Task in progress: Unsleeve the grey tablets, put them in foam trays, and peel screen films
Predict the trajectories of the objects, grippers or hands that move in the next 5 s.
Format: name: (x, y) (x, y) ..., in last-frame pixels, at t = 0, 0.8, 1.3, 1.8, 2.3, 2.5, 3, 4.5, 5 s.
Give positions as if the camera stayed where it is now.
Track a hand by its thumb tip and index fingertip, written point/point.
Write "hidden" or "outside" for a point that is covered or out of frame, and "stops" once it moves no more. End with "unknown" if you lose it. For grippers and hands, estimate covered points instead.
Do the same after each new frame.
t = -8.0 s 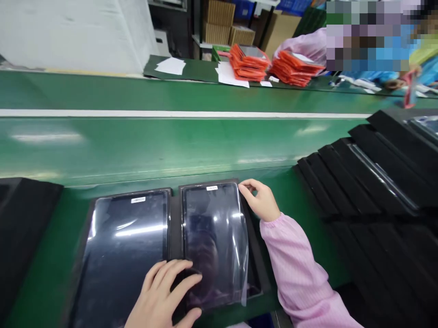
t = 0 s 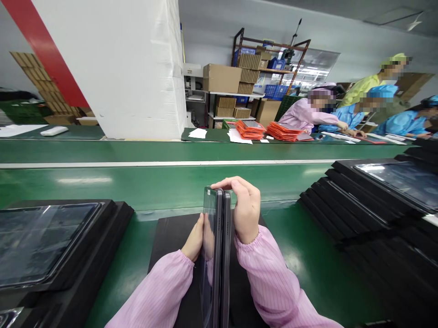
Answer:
grey tablet: (214, 255) (214, 241) (224, 247) (227, 241) (227, 249) (227, 258) (229, 245) (202, 193) (186, 192)
grey tablet: (227, 255) (223, 240) (239, 247) (248, 243) (249, 250) (251, 259) (250, 246) hidden hidden
right hand: (233, 179)/(214, 189) (222, 195)/(217, 172) (233, 195)/(226, 181) (242, 196)/(238, 180) (242, 200)/(239, 183) (244, 206)/(241, 187) (244, 197)/(240, 180) unknown

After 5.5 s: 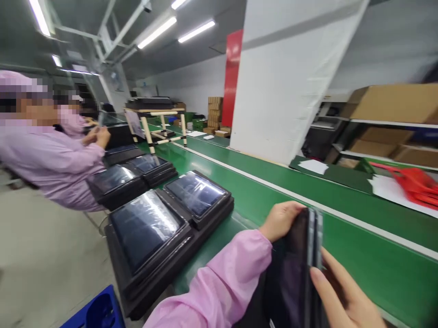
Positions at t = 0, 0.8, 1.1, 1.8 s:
grey tablet: (300, 272) (293, 283) stops
grey tablet: (318, 260) (309, 293) stops
left hand: (301, 204)/(306, 215) (291, 204)/(293, 219) stops
right hand: (312, 268)/(309, 247) (316, 263)/(301, 244) stops

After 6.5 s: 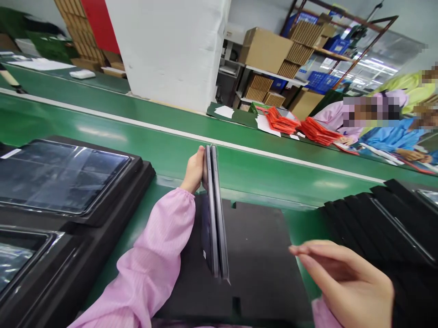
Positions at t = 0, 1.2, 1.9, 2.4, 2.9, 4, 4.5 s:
grey tablet: (209, 211) (208, 208) (209, 207) (208, 208) (208, 209) (212, 213) (218, 214)
grey tablet: (220, 211) (218, 205) (219, 204) (218, 205) (218, 205) (223, 208) (232, 212)
left hand: (203, 144)/(211, 160) (201, 144)/(209, 160) (202, 143)/(210, 158) (202, 142)/(209, 160) (202, 143)/(211, 159) (207, 143)/(208, 162) (215, 151)/(215, 158)
right hand: (291, 254)/(299, 250) (232, 252)/(217, 262) (229, 250)/(215, 262) (228, 254)/(215, 262) (228, 256)/(214, 264) (231, 260)/(223, 263) (229, 259)/(237, 229)

